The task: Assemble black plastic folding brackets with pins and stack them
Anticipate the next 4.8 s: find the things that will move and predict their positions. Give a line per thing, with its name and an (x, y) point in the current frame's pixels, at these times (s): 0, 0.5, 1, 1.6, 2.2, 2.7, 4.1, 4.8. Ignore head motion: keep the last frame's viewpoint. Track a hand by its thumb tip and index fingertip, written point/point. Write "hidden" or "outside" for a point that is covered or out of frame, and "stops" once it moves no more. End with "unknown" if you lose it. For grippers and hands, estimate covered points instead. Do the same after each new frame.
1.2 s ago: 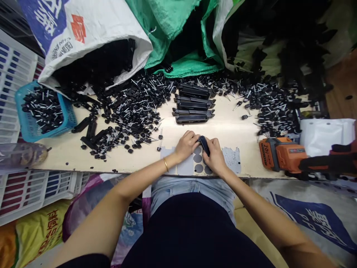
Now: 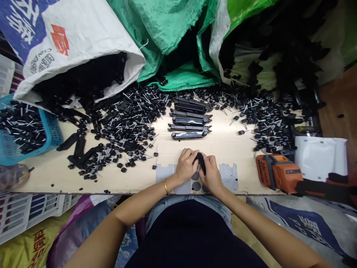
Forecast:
black plastic bracket body: (201, 162) (199, 171) (197, 167) (198, 160) (198, 174) (197, 177) (202, 176) (197, 157)
short black plastic arm: (196, 158) (186, 159) (184, 157) (194, 186) (201, 208) (202, 209) (200, 209) (181, 174)
forked black plastic arm: hidden hidden (229, 147) (230, 156) (229, 154) (229, 157) (228, 159) (222, 162)
left hand: (196, 158)/(201, 151) (186, 157)/(191, 151) (186, 161)/(191, 149) (195, 167)/(194, 162) (200, 182)/(203, 168) (197, 184)/(200, 169) (194, 182)/(197, 174) (195, 163)/(198, 154)
right hand: (202, 168)/(199, 152) (247, 99)/(255, 94) (245, 142)/(240, 139) (217, 151)/(221, 157) (212, 150)/(212, 154) (209, 153)/(209, 157) (214, 154)/(211, 163) (247, 148)/(247, 149)

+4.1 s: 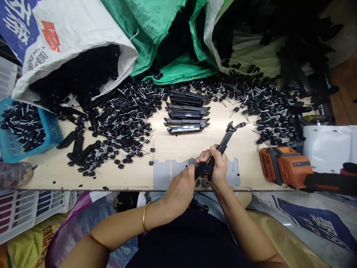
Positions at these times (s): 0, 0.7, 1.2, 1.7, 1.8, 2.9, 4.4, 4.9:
black plastic bracket body: (200, 170) (195, 151) (189, 151) (189, 151) (189, 151) (187, 149) (178, 147) (196, 152)
short black plastic arm: (198, 205) (178, 169) (179, 165) (179, 165) (179, 165) (176, 162) hidden (174, 163)
forked black plastic arm: (222, 147) (215, 150) (215, 150) (215, 150) (215, 150) (222, 155) (216, 167) (218, 165)
metal pin with black head: (152, 162) (152, 162) (159, 157) (168, 152) (167, 152) hidden hidden hidden
metal pin with black head: hidden (254, 147) (221, 136) (210, 146) (210, 146) hidden hidden hidden
left hand: (191, 177)/(195, 168) (193, 157)/(196, 148) (150, 152)/(157, 147) (168, 155)/(171, 151) (167, 153)/(170, 150) (176, 157)/(171, 133) (177, 155)/(171, 139) (186, 150)/(188, 148)
right hand: (211, 146)/(209, 155) (249, 139)/(249, 141) (226, 132)/(225, 130) (212, 145)/(210, 142) (213, 146)/(211, 142) (209, 161)/(202, 148) (185, 151)/(172, 138) (207, 177)/(209, 181)

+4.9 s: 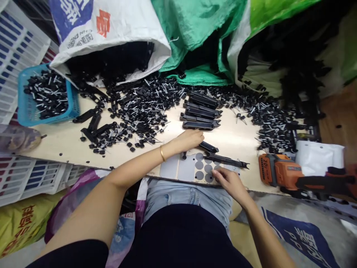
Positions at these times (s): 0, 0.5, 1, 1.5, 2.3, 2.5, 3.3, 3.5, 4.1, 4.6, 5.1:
black plastic bracket body: (207, 147) (207, 156) (206, 160) (203, 166) (212, 156) (204, 156) (203, 192) (203, 190) (217, 171) (193, 139) (201, 136)
short black plastic arm: (185, 155) (208, 187) (206, 189) (204, 192) hidden hidden hidden hidden hidden hidden hidden
forked black plastic arm: (226, 160) (242, 135) (234, 136) (234, 137) (243, 133) (229, 139) (219, 193) (217, 193) (235, 166) hidden hidden
left hand: (198, 144)/(199, 143) (210, 165)/(208, 163) (209, 168)/(206, 165) (207, 152)/(208, 168) (217, 167)/(213, 148) (214, 165)/(208, 154) (210, 205)/(207, 185) (217, 204)/(207, 187) (233, 179)/(228, 153) (224, 155)/(225, 134) (123, 101)/(114, 96)
right hand: (215, 169)/(215, 175) (230, 136)/(222, 143) (222, 136)/(217, 148) (221, 140)/(214, 149) (236, 130)/(231, 134) (249, 139)/(261, 129) (212, 201)/(222, 203) (207, 197)/(214, 205) (216, 139)/(205, 137) (192, 78)/(191, 76) (210, 90)/(211, 87)

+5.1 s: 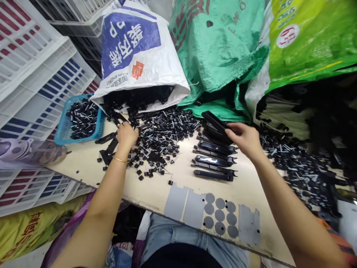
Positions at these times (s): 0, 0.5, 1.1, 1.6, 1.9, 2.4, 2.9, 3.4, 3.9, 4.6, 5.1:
black plastic bracket body: (216, 124) (225, 198) (212, 200) (215, 199) (214, 197) (214, 197) (213, 198) (213, 199) (220, 213) (220, 211) (208, 206)
short black plastic arm: hidden (157, 163) (192, 196) (197, 193) (203, 192) (205, 189) (202, 192) (204, 193) (207, 196) (204, 195) (201, 211)
forked black plastic arm: hidden hidden hidden hidden hidden hidden hidden hidden hidden (279, 120) (272, 196)
left hand: (139, 129)/(132, 125) (159, 166)/(157, 162) (193, 199)/(193, 195) (200, 195)/(200, 192) (206, 192)/(207, 188) (206, 191)/(206, 185) (206, 192)/(208, 186) (207, 193)/(208, 186) (204, 196)/(210, 187) (206, 195)/(211, 190) (196, 201)/(204, 189)
right hand: (224, 131)/(225, 127) (242, 212)/(238, 197) (217, 208)/(216, 199) (216, 205)/(213, 190) (215, 203)/(212, 187) (213, 204)/(211, 187) (214, 206)/(209, 186) (215, 206)/(210, 186) (221, 204)/(214, 192) (280, 133)/(279, 125) (272, 172)/(277, 166)

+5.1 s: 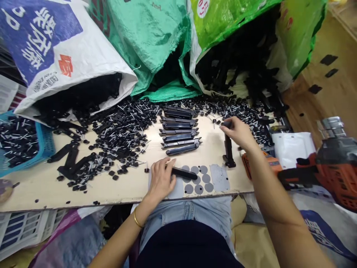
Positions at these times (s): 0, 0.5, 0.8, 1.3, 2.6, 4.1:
black plastic bracket body: (184, 173) (187, 168) (189, 172) (189, 174) (186, 185) (189, 186)
short black plastic arm: (179, 180) (179, 195) (190, 208) (190, 213) (188, 228) (187, 221)
forked black plastic arm: (228, 145) (216, 141) (216, 153) (205, 156) (202, 163) (198, 161)
left hand: (173, 173)/(176, 162) (186, 172)/(185, 168) (196, 177)/(194, 175) (192, 181)/(193, 177) (187, 189)/(186, 183) (189, 192)/(193, 185)
right hand: (223, 127)/(227, 121) (219, 150)/(222, 146) (209, 156)/(203, 158) (201, 159)/(201, 170) (195, 173)/(194, 178) (192, 161)/(190, 175)

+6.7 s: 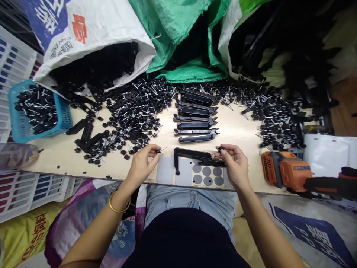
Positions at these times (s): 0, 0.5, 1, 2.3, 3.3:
black plastic bracket body: (192, 154) (192, 154) (193, 154) (196, 155) (207, 173)
short black plastic arm: (176, 163) (176, 163) (176, 163) (176, 164) (211, 210)
forked black plastic arm: (219, 163) (219, 163) (231, 166) (225, 165) (238, 145)
metal pin with black head: (160, 150) (169, 149) (175, 148) hidden hidden
metal pin with black head: (218, 150) (211, 152) (210, 154) hidden hidden
left hand: (159, 154)/(161, 150) (170, 148)/(174, 147) (174, 148)/(178, 146) (175, 161)/(175, 144) (215, 182)/(210, 175)
right hand: (221, 150)/(222, 147) (212, 158)/(207, 153) (213, 163)/(210, 154) (183, 160)/(173, 150) (223, 145)/(218, 158)

